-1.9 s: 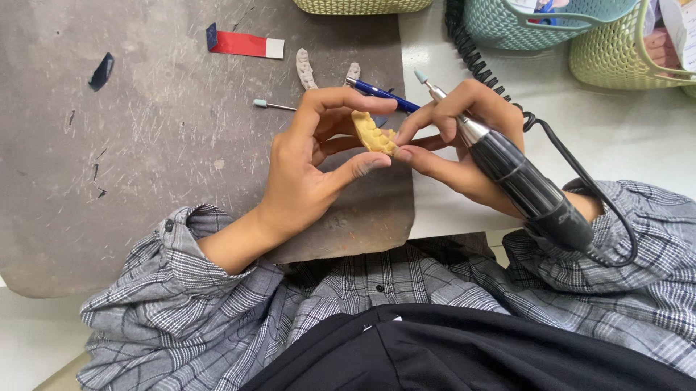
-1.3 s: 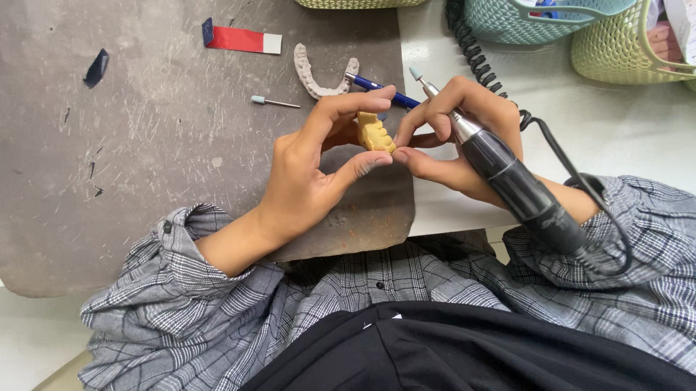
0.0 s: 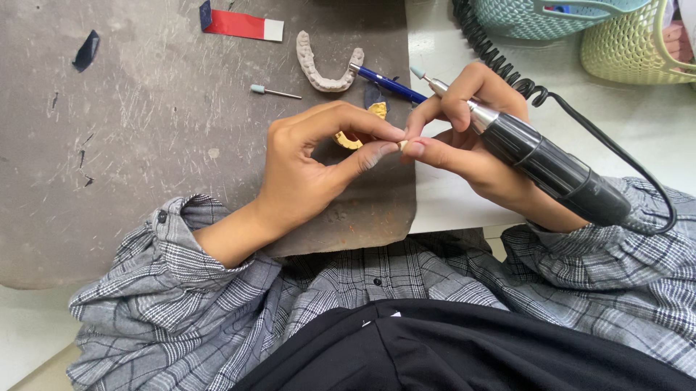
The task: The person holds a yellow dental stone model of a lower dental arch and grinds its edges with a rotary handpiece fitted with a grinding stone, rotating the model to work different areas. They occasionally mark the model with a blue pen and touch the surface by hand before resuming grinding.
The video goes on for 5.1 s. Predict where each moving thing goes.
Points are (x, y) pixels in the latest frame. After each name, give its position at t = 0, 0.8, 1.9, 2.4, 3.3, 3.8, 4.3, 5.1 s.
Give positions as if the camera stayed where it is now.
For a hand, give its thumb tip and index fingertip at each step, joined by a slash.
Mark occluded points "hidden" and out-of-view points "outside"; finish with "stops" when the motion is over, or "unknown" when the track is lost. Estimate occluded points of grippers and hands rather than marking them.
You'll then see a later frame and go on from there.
black corded rotary handpiece: (533, 154) (567, 163) (563, 167) (559, 170) (561, 171) (559, 173) (565, 157) (564, 149)
left hand: (388, 146)/(391, 130) (390, 153)/(395, 150) (391, 156)/(400, 156) (393, 156)/(399, 156) (391, 157)/(386, 148) (389, 162)/(386, 147) (390, 158)/(390, 156) (393, 156)/(393, 170)
right hand: (413, 146)/(458, 122) (436, 162)/(455, 150) (431, 167)/(453, 149) (430, 169)/(450, 155) (429, 164)/(454, 146) (431, 165)/(454, 151) (434, 162)/(460, 144) (434, 168)/(458, 155)

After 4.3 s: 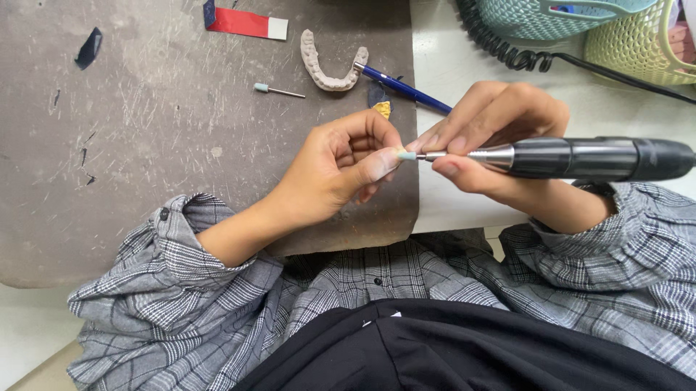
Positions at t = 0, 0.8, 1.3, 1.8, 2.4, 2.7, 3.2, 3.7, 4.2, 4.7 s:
black corded rotary handpiece: (568, 159) (567, 150) (567, 150) (566, 152) (570, 137) (565, 136) (569, 145) (575, 130) (567, 134) (569, 138)
small white dental crown: (399, 152) (400, 157) (400, 155) (399, 157) (399, 161) (398, 158) (399, 159) (400, 163) (400, 169) (403, 175)
left hand: (391, 157)/(392, 156) (394, 155)/(395, 169) (393, 155)/(394, 169) (395, 161)/(396, 175) (395, 160)/(398, 174) (393, 156)/(400, 171) (395, 159)/(393, 174) (395, 167)/(395, 167) (393, 174)/(393, 169) (396, 177)/(393, 176)
right hand: (436, 162)/(462, 144) (435, 168)/(460, 155) (432, 167)/(456, 147) (438, 171)/(461, 154) (444, 166)/(470, 149) (440, 159)/(465, 142) (438, 167)/(463, 150) (450, 155)/(474, 133) (440, 164)/(463, 150) (441, 171)/(460, 152)

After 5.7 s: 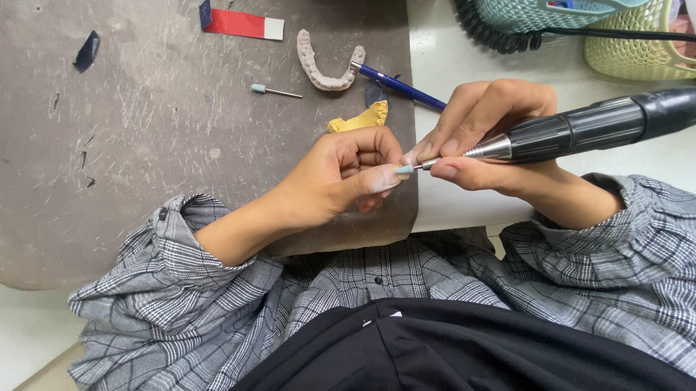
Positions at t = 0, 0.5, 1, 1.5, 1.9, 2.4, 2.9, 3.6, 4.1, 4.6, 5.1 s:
yellow dental stone model: (362, 119) (362, 119) (362, 119) (362, 119) (362, 119) (362, 119) (371, 129) (373, 133) (381, 132) (383, 141) (387, 146)
black corded rotary handpiece: (568, 133) (572, 141) (570, 149) (576, 130) (537, 154) (544, 139) (506, 155) (495, 163) (511, 168) (511, 178) (509, 181)
small white dental crown: (402, 174) (400, 164) (401, 162) (398, 150) (397, 146) (403, 123) (388, 121) (388, 124) (388, 127) (388, 136) (386, 144)
left hand: (395, 176)/(394, 176) (394, 162)/(396, 176) (394, 161)/(394, 174) (389, 153)/(387, 146) (388, 156)/(379, 144) (365, 160)/(361, 116) (379, 149)/(367, 120) (382, 153)/(369, 119) (380, 150)/(377, 112) (385, 161)/(376, 121) (386, 170)/(375, 129)
right hand: (439, 164)/(462, 153) (442, 167)/(463, 146) (437, 169)/(457, 154) (499, 113)/(469, 114) (407, 150)/(442, 127) (417, 119)/(450, 108) (404, 123)/(428, 113) (393, 135)/(421, 114) (403, 145)/(439, 113) (404, 154)/(436, 123) (407, 160)/(439, 132)

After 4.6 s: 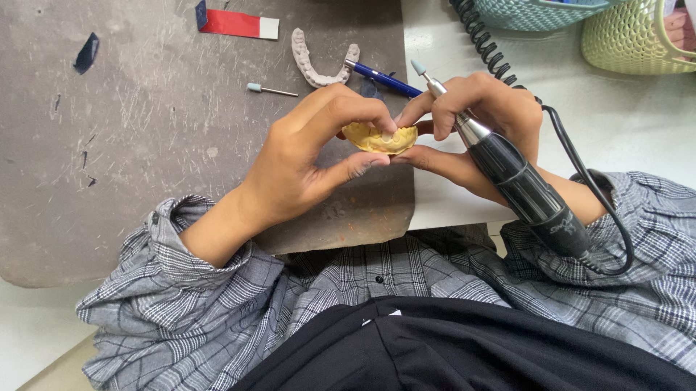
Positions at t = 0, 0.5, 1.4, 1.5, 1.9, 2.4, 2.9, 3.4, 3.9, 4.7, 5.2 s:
yellow dental stone model: (380, 139) (384, 144) (382, 174) (383, 186) (389, 185) (404, 190) (400, 177) (395, 178) (404, 174) (419, 182) (408, 187)
black corded rotary handpiece: (511, 176) (509, 179) (492, 217) (488, 211) (513, 215) (531, 199) (529, 195) (529, 195) (535, 181) (544, 184) (531, 207)
small white dental crown: (387, 136) (386, 144) (398, 169) (398, 182) (397, 181) (399, 194) (405, 204) (406, 203) (407, 202) (403, 198) (390, 203)
left hand: (385, 161)/(375, 121) (386, 170)/(374, 129) (391, 196)/(383, 157) (392, 212)/(379, 173) (399, 213)/(382, 170) (404, 227)/(388, 185) (400, 216)/(395, 197) (388, 212)/(394, 197) (403, 213)/(402, 191) (380, 206)/(397, 183) (395, 208)/(387, 180)
right hand: (404, 154)/(436, 122) (407, 160)/(439, 131) (402, 202)/(436, 174) (408, 208)/(437, 171) (421, 202)/(461, 169) (431, 184)/(457, 161) (424, 180)/(447, 161) (420, 183)/(443, 173) (425, 190)/(449, 157) (421, 209)/(466, 156) (420, 215)/(465, 185)

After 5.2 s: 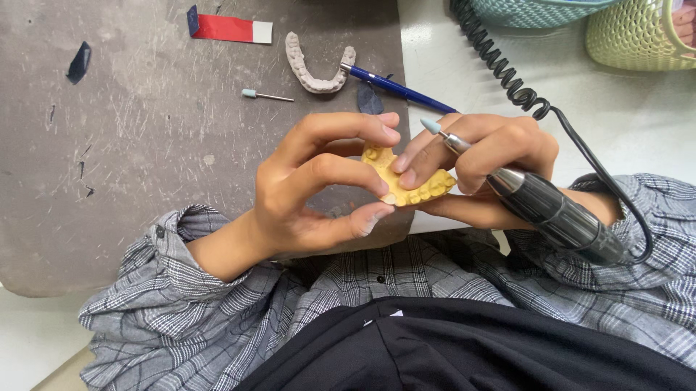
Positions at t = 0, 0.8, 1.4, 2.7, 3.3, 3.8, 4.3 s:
yellow dental stone model: (406, 182) (405, 174) (390, 142) (415, 162) (406, 173) (410, 193) (411, 195)
black corded rotary handpiece: (531, 199) (522, 213) (518, 207) (524, 210) (521, 190) (513, 216) (513, 216)
small white dental crown: (388, 199) (394, 190) (393, 168) (415, 178) (413, 176) (412, 203) (409, 184)
left hand: (393, 203)/(384, 175) (389, 201)/(364, 133) (377, 170)/(356, 114) (396, 196)/(409, 149) (399, 195)/(417, 149) (400, 211)/(425, 172) (401, 223)/(428, 180)
right hand: (419, 209)/(464, 178) (420, 217)/(468, 187) (412, 191)/(459, 165) (423, 184)/(502, 189) (420, 189)/(480, 141) (414, 204)/(473, 179) (415, 207)/(474, 183)

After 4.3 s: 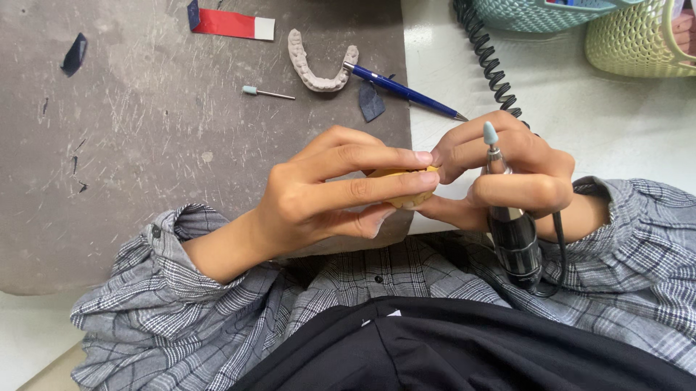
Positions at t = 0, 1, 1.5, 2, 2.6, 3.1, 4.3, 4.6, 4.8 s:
yellow dental stone model: (409, 195) (392, 167) (393, 152) (385, 145) (381, 150) (382, 154) (371, 55) (378, 38) (373, 30)
black corded rotary handpiece: (509, 217) (515, 176) (523, 161) (529, 161) (532, 172) (529, 174) (514, 75) (493, 57) (498, 47)
small white dental crown: (406, 185) (400, 151) (406, 133) (404, 133) (401, 142) (404, 148) (372, 30) (371, 14) (364, 10)
left hand: (398, 223)/(426, 180) (378, 179)/(397, 136) (385, 163)/(394, 113) (366, 145)/(388, 120) (363, 142)/(397, 127) (368, 148)/(404, 120) (358, 80)/(375, 14) (346, 40)/outside (347, 49)/outside
right hand: (412, 208)/(471, 184) (413, 157)/(452, 119) (417, 142)/(462, 109) (426, 130)/(466, 112) (425, 142)/(462, 118) (422, 146)/(463, 123) (416, 37)/(447, 15) (410, 7)/(434, 0) (415, 7)/outside

